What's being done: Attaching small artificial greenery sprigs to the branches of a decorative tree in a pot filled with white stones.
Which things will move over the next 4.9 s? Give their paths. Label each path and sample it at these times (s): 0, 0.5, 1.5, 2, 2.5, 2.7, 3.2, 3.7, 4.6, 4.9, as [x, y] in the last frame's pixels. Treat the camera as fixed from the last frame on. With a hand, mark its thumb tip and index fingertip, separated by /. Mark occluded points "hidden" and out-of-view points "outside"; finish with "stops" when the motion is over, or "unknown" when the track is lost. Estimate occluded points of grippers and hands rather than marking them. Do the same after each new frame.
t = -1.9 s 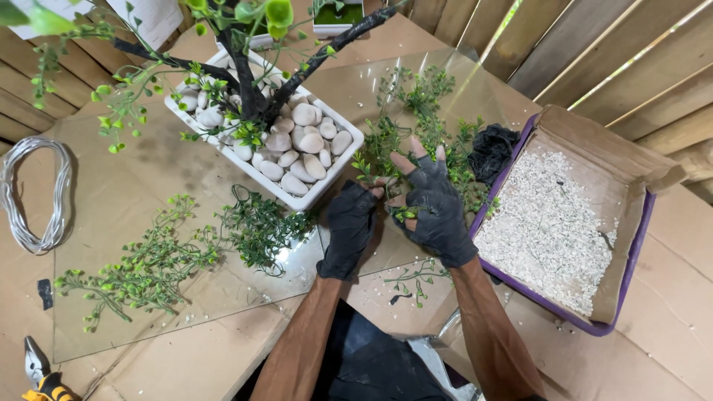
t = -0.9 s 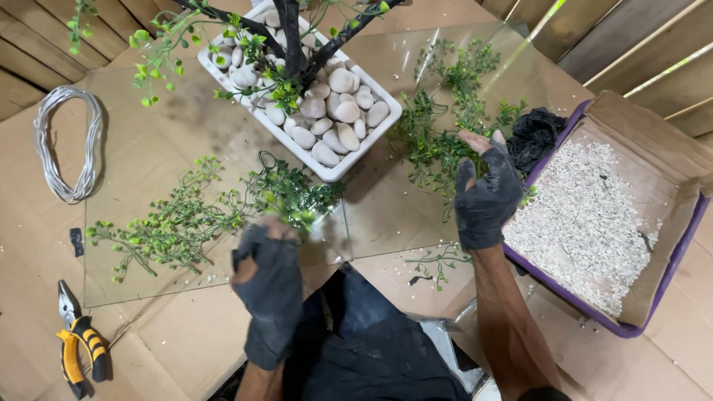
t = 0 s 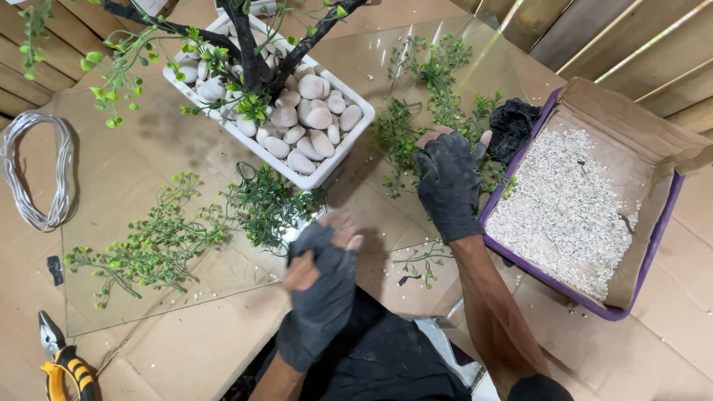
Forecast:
green leafy artificial sprig: hidden [401, 150] [420, 151] [417, 161] [400, 156] [404, 160] [400, 164] [404, 174] [398, 186] [362, 229]
left hand: [368, 238]/[357, 216] [376, 167]/[368, 149] [380, 164]/[379, 149] [388, 164]/[385, 158] [382, 162]/[376, 158] [384, 161]/[375, 157] [378, 165]/[369, 157] [382, 168]/[374, 162] [383, 187]/[374, 176] [348, 234]/[337, 222]
right hand: [418, 152]/[427, 141] [419, 153]/[410, 149] [417, 166]/[424, 147] [414, 162]/[427, 142] [404, 169]/[418, 145] [401, 167]/[418, 142] [399, 171]/[411, 149] [398, 182]/[410, 165] [411, 176]/[418, 149] [463, 182]/[439, 141]

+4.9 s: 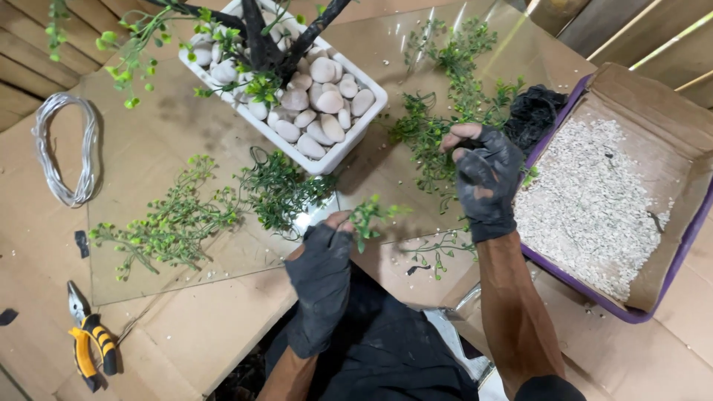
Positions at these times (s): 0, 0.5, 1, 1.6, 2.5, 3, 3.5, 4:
green leafy artificial sprig: [372, 217] [265, 186] hidden hidden hidden hidden hidden hidden
green leafy artificial sprig: hidden hidden hidden hidden [453, 147] [431, 126] [425, 127] [428, 139]
left hand: [358, 221]/[347, 209] [237, 206]/[236, 184] [253, 243]/[272, 205] [444, 103]/[430, 93] [437, 135]/[438, 112] [437, 139]/[426, 130] [419, 135]/[411, 133] [415, 153]/[401, 138]
right hand: [477, 172]/[455, 130] [468, 155]/[457, 125] [411, 169]/[425, 136] [429, 162]/[439, 147] [461, 136]/[484, 129] [442, 150]/[457, 131] [434, 156]/[477, 94] [441, 135]/[449, 123]

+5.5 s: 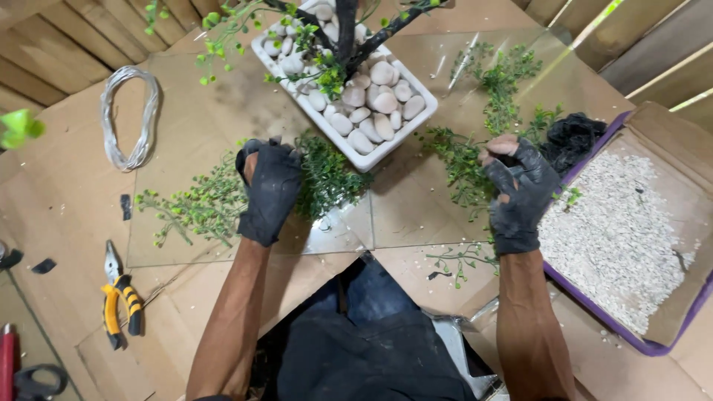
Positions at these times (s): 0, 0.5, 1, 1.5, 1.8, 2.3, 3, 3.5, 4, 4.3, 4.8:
green leafy artificial sprig: hidden hidden hidden [475, 161] [466, 156] [462, 147] [456, 153] [310, 179] [311, 154] hidden hidden
left hand: [313, 133]/[309, 119] [319, 183]/[325, 171] [474, 187]/[470, 162] [469, 189]/[458, 162] [455, 176]/[442, 155] [447, 158]/[438, 153] [440, 161]/[433, 155] [265, 216]/[281, 197] [251, 162]/[265, 145] [249, 182]/[263, 164] [370, 216]/[379, 193]
right hand: [484, 155]/[496, 144] [485, 156]/[495, 140] [481, 156]/[486, 147] [498, 143]/[512, 137] [485, 149]/[494, 142] [473, 154]/[507, 130] [457, 181]/[501, 114] [478, 175]/[492, 136] [499, 144]/[511, 130] [468, 174]/[479, 161] [490, 142]/[502, 138]

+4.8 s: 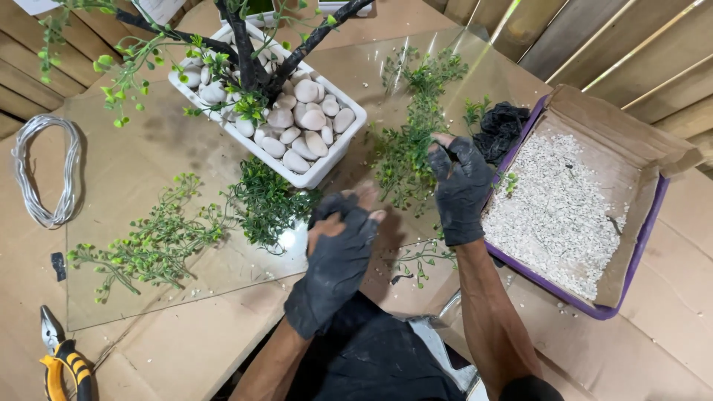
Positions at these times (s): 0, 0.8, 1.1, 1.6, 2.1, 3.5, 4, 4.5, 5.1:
green leafy artificial sprig: hidden [415, 156] [408, 163] [363, 200] [412, 177] [410, 158] [398, 149] [399, 139] [399, 148]
left hand: [314, 233]/[320, 209] [368, 170]/[367, 146] [367, 165]/[361, 141] [339, 164]/[327, 150] [381, 176]/[377, 170] [394, 167]/[386, 160] [389, 166]/[386, 154] [387, 165]/[383, 153] [383, 154]/[372, 148]
right hand: [424, 142]/[435, 135] [410, 158]/[422, 150] [389, 173]/[410, 144] [447, 141]/[455, 141] [434, 146]/[443, 136] [429, 160]/[419, 143] [429, 155]/[442, 144] [401, 172]/[415, 154] [421, 169]/[446, 119]

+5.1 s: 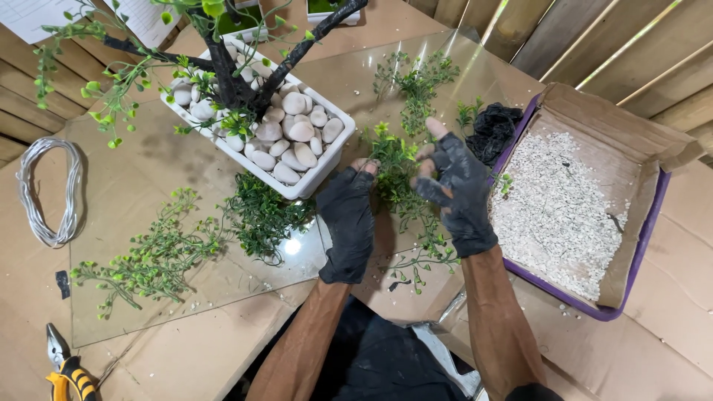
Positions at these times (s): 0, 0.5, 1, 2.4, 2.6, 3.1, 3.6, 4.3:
green leafy artificial sprig: [390, 154] [330, 196] [226, 180] hidden hidden hidden hidden hidden
left hand: [373, 161]/[364, 155] [315, 222]/[307, 213] [213, 192]/[211, 192] [402, 189]/[382, 167] [394, 180]/[382, 171] [383, 180]/[372, 195] [381, 173]/[376, 169] [376, 197]/[368, 180]
right hand: [411, 175]/[434, 123] [424, 172]/[428, 136] [415, 170]/[417, 145] [409, 172]/[414, 154] [407, 171]/[413, 154] [407, 172]/[406, 161] [406, 183]/[418, 149] [398, 209]/[418, 131]

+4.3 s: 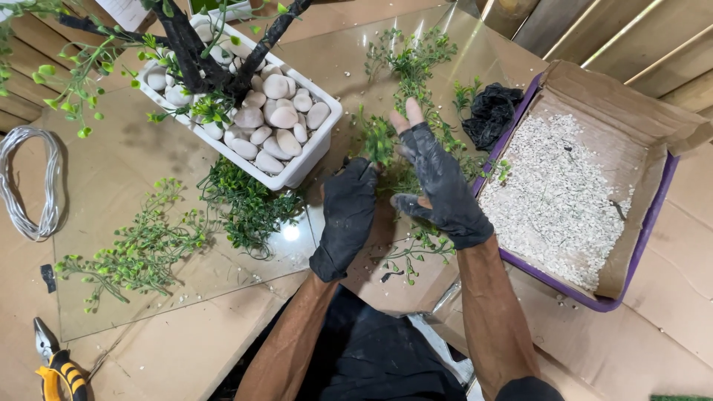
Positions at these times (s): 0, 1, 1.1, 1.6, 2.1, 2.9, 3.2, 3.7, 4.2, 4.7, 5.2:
green leafy artificial sprig: [379, 141] [376, 166] [375, 183] [211, 169] [216, 165] [208, 165] hidden hidden hidden hidden hidden
green leafy artificial sprig: hidden hidden hidden [367, 173] [365, 166] [366, 157] [373, 155] [378, 154] [209, 175] hidden hidden
left hand: [369, 183]/[359, 165] [372, 198]/[369, 176] [346, 217]/[353, 196] [208, 177]/[198, 179] [174, 208]/[180, 182] [317, 213]/[318, 200] [355, 197]/[352, 177] [359, 170]/[358, 167] [215, 231]/[189, 222] [199, 198]/[194, 186] [202, 246]/[188, 230]
right hand: [384, 198]/[405, 114] [395, 177]/[394, 144] [401, 190]/[393, 152] [393, 160]/[394, 141] [366, 191]/[366, 179] [366, 185]/[362, 173] [370, 176]/[368, 163] [389, 169]/[415, 103] [400, 165]/[401, 128] [436, 140]/[437, 119] [404, 152]/[415, 128]

